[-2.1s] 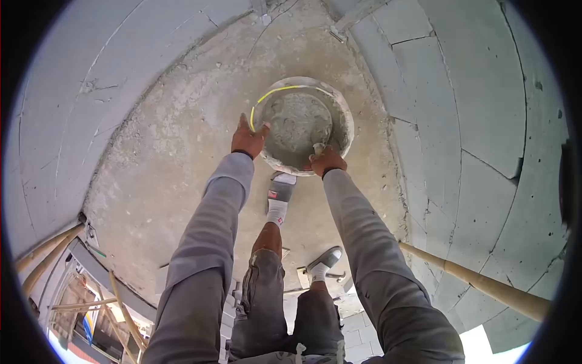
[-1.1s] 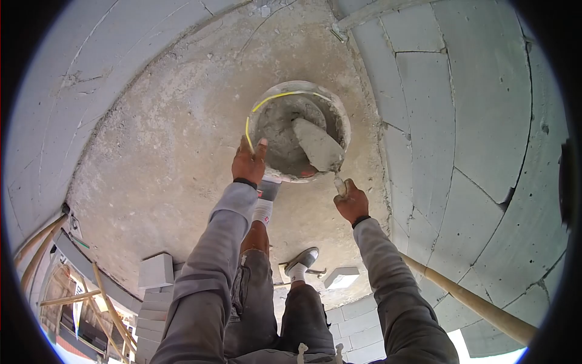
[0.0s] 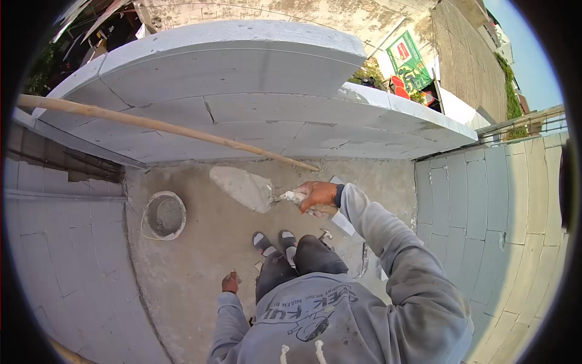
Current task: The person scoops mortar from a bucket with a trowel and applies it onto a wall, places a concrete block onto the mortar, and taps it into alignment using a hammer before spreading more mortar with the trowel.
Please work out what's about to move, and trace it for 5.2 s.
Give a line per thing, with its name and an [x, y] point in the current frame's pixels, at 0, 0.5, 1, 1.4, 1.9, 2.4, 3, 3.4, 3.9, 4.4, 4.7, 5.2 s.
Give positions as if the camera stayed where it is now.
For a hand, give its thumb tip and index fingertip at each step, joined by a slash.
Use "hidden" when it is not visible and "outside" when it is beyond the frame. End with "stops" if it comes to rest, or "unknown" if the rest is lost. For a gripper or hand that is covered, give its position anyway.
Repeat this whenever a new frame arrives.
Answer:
mortar trowel: [252, 190] [391, 97] [428, 113] [450, 123] [436, 113] [401, 95] [409, 104] [443, 121] [413, 142] [433, 112] [399, 134] [440, 116]
left hand: [232, 268]/[236, 273] [225, 230]/[227, 234] [326, 198]/[317, 202] [343, 184]/[335, 188] [333, 190]/[325, 194] [332, 201]/[326, 205] [288, 182]/[283, 187] [312, 195]/[306, 204] [361, 178]/[351, 182] [355, 179]/[345, 180] [315, 191]/[307, 194] [294, 176]/[284, 178]
right hand: [302, 212]/[296, 207] [419, 126]/[418, 115] [446, 136]/[448, 127] [465, 142]/[465, 134] [451, 133]/[452, 125] [421, 114]/[420, 107] [424, 134]/[426, 124] [447, 143]/[451, 138] [414, 167]/[420, 160] [432, 129]/[426, 132] [402, 159]/[397, 162] [437, 128]/[433, 132]

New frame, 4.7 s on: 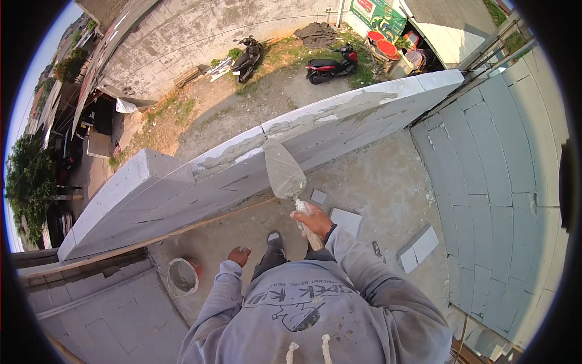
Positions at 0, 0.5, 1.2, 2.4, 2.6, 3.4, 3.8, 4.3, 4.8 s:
mortar trowel: [286, 177] [339, 115] [334, 189] [175, 277] [185, 276] [169, 288] [144, 301] [114, 201] [179, 171]
left hand: [250, 249]/[247, 252] [229, 242]/[226, 242] [269, 237]/[267, 238] [255, 323]/[260, 322] [246, 320]/[252, 318] [221, 324]/[224, 321] [212, 322]/[214, 320] [240, 296]/[242, 296] [239, 309]/[241, 308]
right hand: [293, 213]/[296, 212] [337, 141]/[337, 146] [352, 222]/[354, 219] [175, 272]/[173, 269] [189, 276]/[187, 272] [177, 288]/[178, 286] [157, 298]/[158, 289] [145, 207]/[148, 184] [177, 145]/[176, 127]

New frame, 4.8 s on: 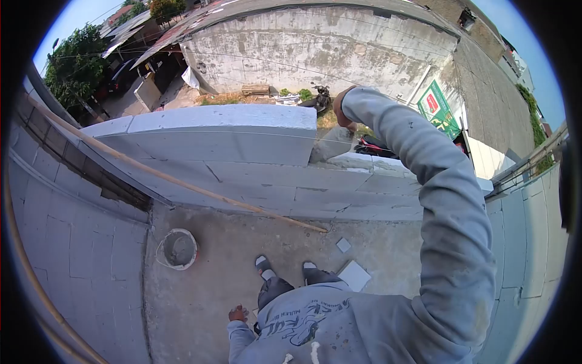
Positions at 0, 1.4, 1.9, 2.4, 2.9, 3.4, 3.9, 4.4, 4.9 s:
mortar trowel: [334, 144] [323, 185] [340, 169] [364, 120] [322, 115] [125, 231] [162, 257] hidden hidden
left hand: [240, 306]/[241, 306] [231, 253]/[232, 256] [256, 293]/[255, 293] [248, 276]/[245, 278] [237, 310]/[240, 311] [177, 327]/[182, 329] outside [227, 360]/[238, 359] outside
right hand: [357, 126]/[354, 116] [353, 196]/[355, 189] [374, 179]/[373, 171] [412, 113]/[414, 102] [322, 69]/[315, 62] [123, 212]/[117, 204] [160, 241]/[159, 235] [155, 306]/[154, 303] [147, 348]/[146, 346]

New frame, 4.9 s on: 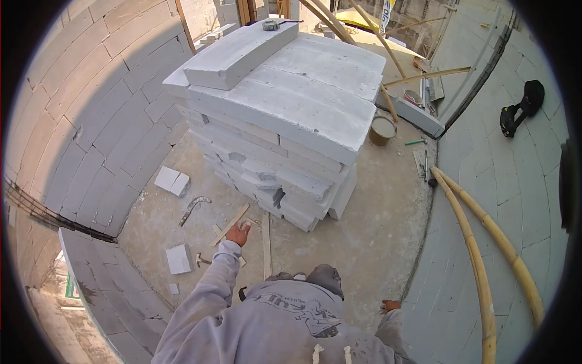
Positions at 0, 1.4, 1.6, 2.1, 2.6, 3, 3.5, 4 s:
tape measure: [270, 25] [235, 25] [221, 34] [236, 34] [236, 34] [236, 34] [236, 34] [227, 32]
left hand: [247, 226]/[242, 224] [200, 248]/[197, 247] [166, 194]/[166, 196] [152, 130]/[156, 135] [174, 76]/[182, 78] [174, 76]/[183, 79] stops
right hand: [384, 300]/[384, 301] [229, 30]/[235, 25] [216, 39]/[220, 32] [225, 23]/[232, 16] [289, 43]/[306, 52] [249, 43]/[262, 43] [225, 29]/[236, 19] [221, 32]/[231, 27]

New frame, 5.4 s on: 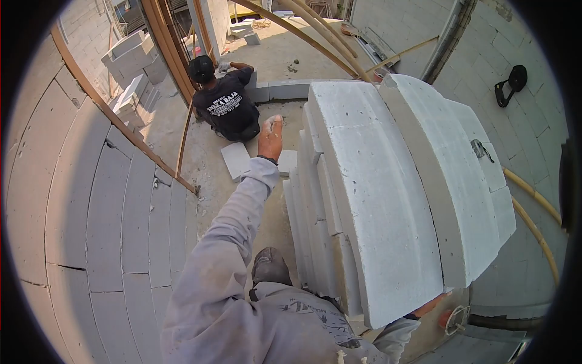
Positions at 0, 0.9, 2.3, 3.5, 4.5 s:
long white concrete block: [377, 200] [372, 180] [394, 162] outside outside
left hand: [278, 118]/[275, 117] [315, 35]/[318, 56] [253, 143]/[253, 140] outside outside
right hand: [435, 283]/[444, 278] [420, 302]/[428, 296] [360, 147]/[413, 120] outside unknown

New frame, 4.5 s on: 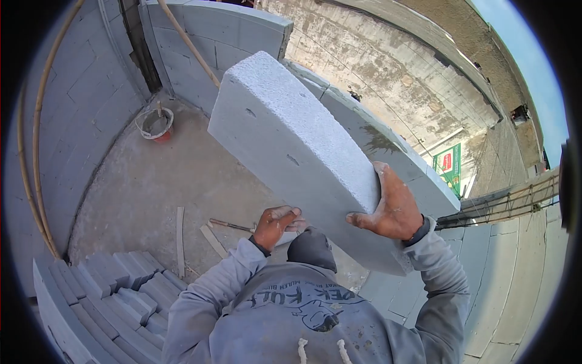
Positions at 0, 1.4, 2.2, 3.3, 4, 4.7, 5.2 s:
long white concrete block: [305, 159] [333, 61] [331, 66] [332, 49] [337, 73] [340, 71] [345, 72]
left hand: [296, 212]/[301, 216] [318, 75]/[308, 71] [321, 85]/[311, 85] [304, 24]/[299, 19] [306, 23]/[301, 26] stops
right hand: [355, 219]/[374, 168] [351, 63]/[346, 42] [351, 66]/[348, 46] [350, 57]/[348, 46] [380, 127]/[390, 134] [303, 198]/[300, 211] [343, 171]/[342, 181]

